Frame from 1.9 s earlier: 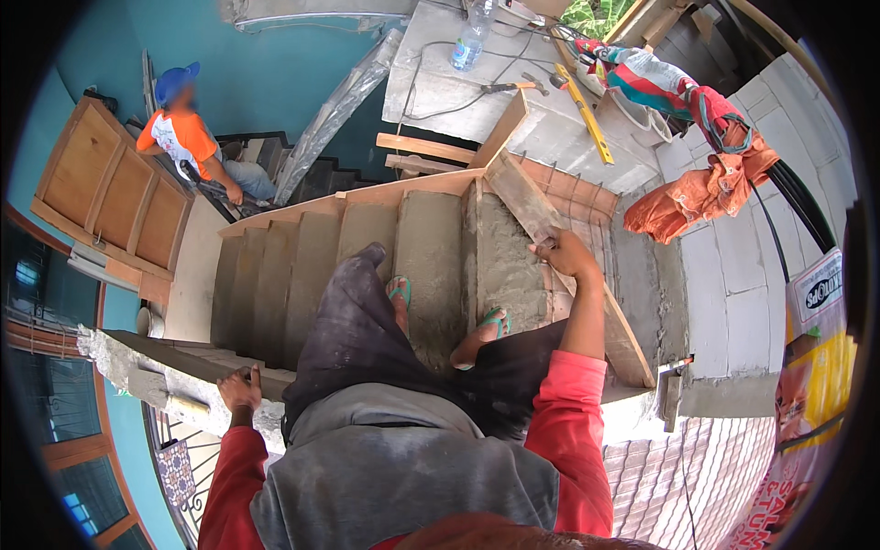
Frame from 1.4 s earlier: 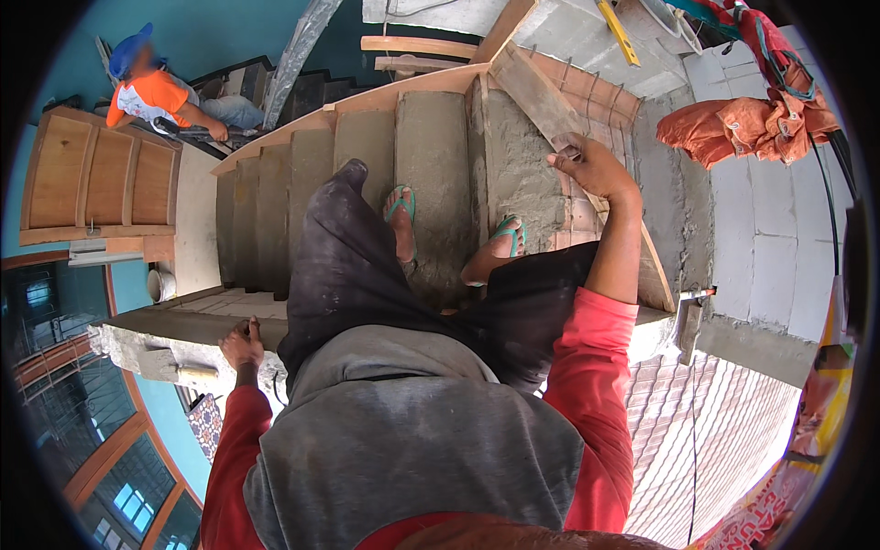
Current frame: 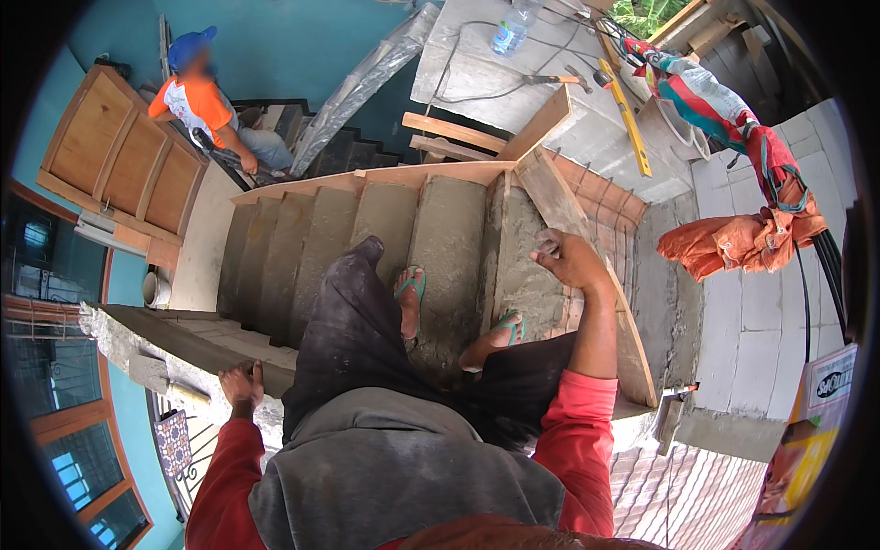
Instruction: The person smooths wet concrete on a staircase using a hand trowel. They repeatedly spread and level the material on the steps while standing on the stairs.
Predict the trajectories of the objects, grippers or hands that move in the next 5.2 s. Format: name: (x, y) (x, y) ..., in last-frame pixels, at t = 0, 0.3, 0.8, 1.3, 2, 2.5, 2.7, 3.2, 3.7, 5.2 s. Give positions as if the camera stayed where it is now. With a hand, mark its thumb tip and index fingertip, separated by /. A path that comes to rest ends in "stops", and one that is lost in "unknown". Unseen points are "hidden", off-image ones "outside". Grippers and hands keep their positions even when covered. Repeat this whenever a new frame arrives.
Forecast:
left hand: (256, 364)/(249, 368) (256, 364)/(249, 367) (259, 362)/(252, 368) (296, 321)/(321, 330) (327, 276)/(331, 281) (330, 287)/(323, 284) (356, 278)/(361, 283) outside/(528, 546) outside (461, 549)/outside

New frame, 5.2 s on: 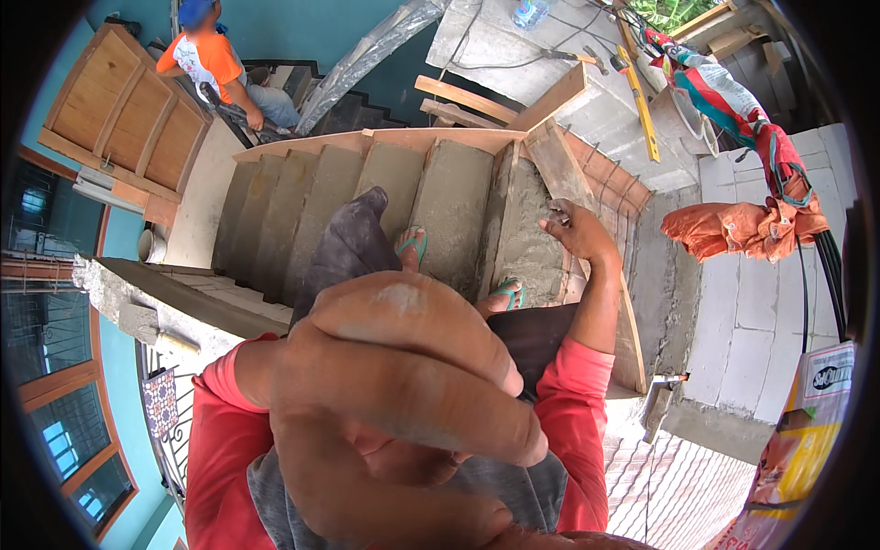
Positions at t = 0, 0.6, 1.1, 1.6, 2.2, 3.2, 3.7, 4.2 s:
left hand: (496, 485)/(487, 512) (301, 268)/(294, 256) (243, 300)/(235, 309) (242, 292)/(236, 305) (238, 286)/(231, 299) (226, 276)/(214, 285) (230, 272)/(215, 278) (266, 246)/(281, 263)
right hand: (541, 224)/(555, 207) (546, 225)/(559, 209) (541, 221)/(554, 204) (538, 222)/(554, 203) (531, 222)/(549, 207) (523, 210)/(539, 210) (532, 216)/(546, 214) (537, 217)/(550, 215)

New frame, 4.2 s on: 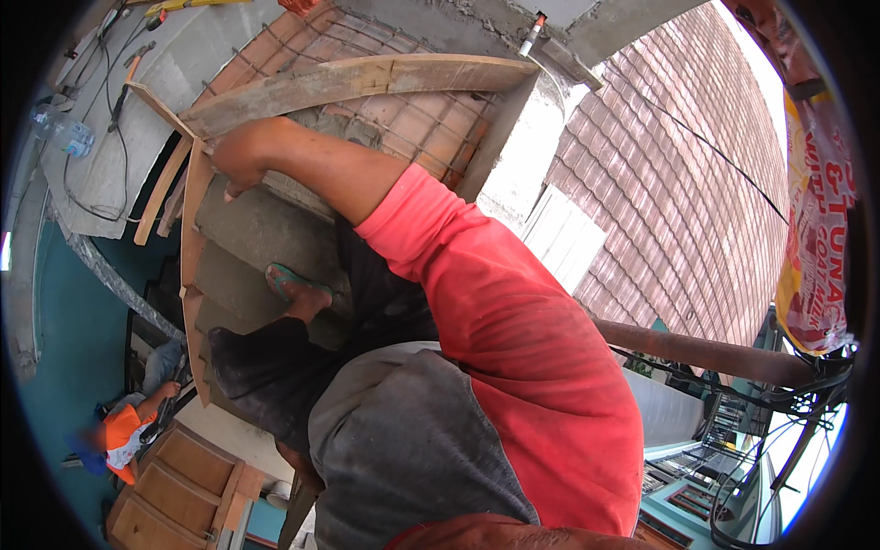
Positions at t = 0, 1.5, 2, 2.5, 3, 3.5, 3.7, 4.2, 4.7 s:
left hand: (261, 433)/(280, 418) (261, 384)/(244, 405) stops
right hand: (230, 203)/(239, 176) (486, 527)/outside outside unknown

